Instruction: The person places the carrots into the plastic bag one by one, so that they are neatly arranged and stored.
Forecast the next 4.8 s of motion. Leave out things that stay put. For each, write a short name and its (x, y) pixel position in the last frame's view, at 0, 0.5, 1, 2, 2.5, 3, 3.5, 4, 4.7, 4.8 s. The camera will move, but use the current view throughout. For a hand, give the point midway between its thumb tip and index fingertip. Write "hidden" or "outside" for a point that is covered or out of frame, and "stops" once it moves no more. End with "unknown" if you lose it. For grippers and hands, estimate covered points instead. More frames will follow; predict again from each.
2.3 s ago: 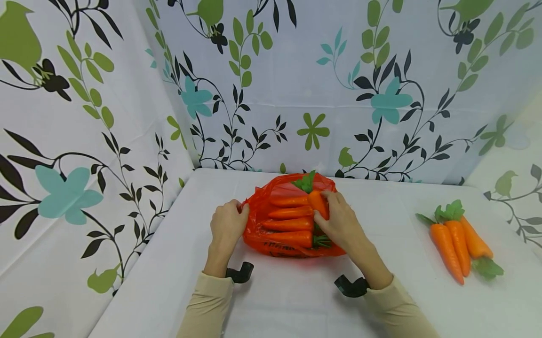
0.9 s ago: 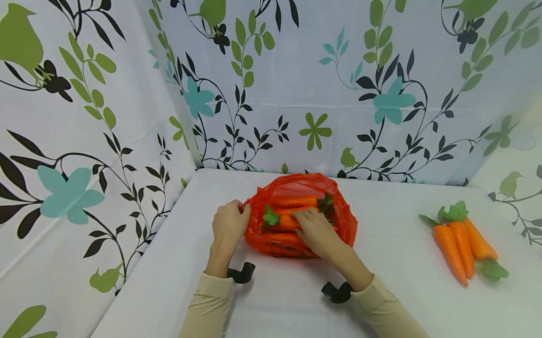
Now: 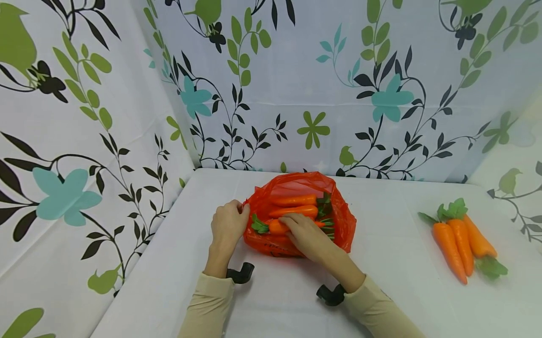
right hand: (278, 228) (279, 227) (283, 222) (292, 210) (299, 206) (313, 205) (331, 201) (351, 197) (387, 189) (392, 188)

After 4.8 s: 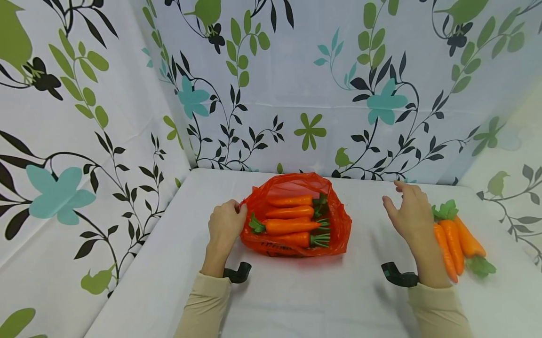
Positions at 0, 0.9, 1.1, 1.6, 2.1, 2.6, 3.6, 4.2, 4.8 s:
right hand: (386, 190) (413, 197) (416, 199) (423, 208) (426, 220) (429, 225) (421, 235) stops

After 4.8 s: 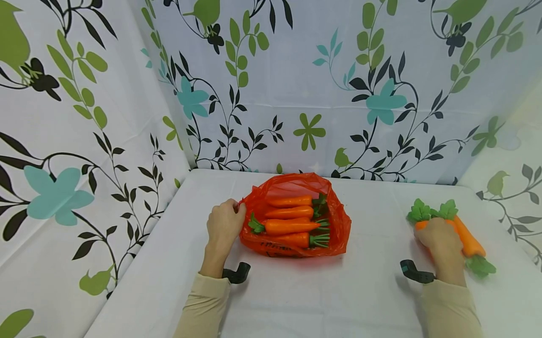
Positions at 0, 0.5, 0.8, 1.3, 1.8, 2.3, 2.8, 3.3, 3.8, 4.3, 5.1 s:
orange carrot with green leaves: (434, 242) (430, 238) (427, 234) (420, 228) (413, 222) (406, 216) (400, 211) (394, 208) (386, 205) (376, 203) (360, 201)
right hand: (421, 232) (418, 229) (413, 227) (406, 221) (401, 213) (396, 208) (391, 205) (385, 204) (377, 201) (369, 199) (354, 199)

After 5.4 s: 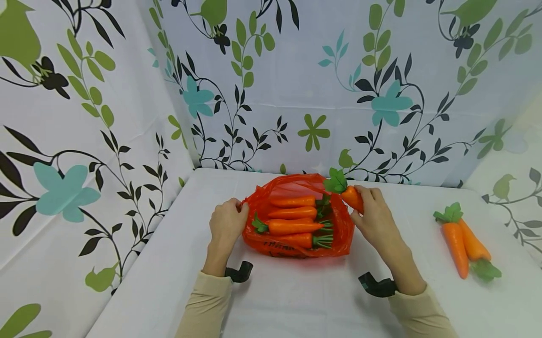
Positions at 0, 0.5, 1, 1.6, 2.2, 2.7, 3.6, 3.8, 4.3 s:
orange carrot with green leaves: (357, 201) (341, 200) (328, 203) (316, 204) (307, 208) (303, 209) (294, 212) stops
right hand: (351, 200) (337, 198) (322, 202) (312, 204) (305, 209) (301, 209) (290, 212) stops

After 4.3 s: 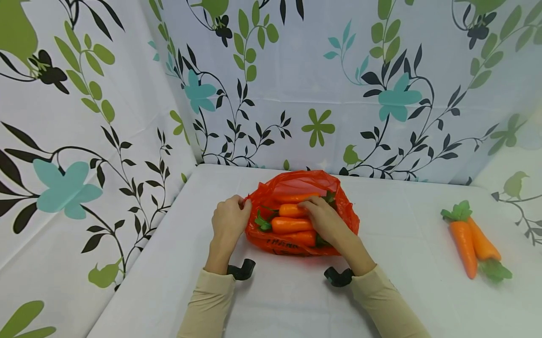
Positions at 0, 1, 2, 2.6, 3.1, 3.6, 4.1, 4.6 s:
right hand: (297, 209) (301, 204) (320, 189) (334, 184) (345, 181) (362, 176) (379, 174) (393, 174)

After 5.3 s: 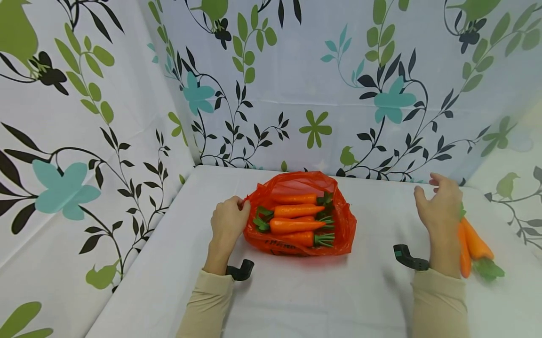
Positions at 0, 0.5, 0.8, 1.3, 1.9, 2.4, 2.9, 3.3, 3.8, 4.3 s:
orange carrot with green leaves: (462, 246) hidden hidden hidden (458, 244) (453, 241) (450, 239) (448, 237) (443, 233) (438, 230)
right hand: (422, 179) (435, 188) (442, 196) (446, 212) (449, 222) (449, 229) (444, 229) (441, 229) (434, 224) (427, 221)

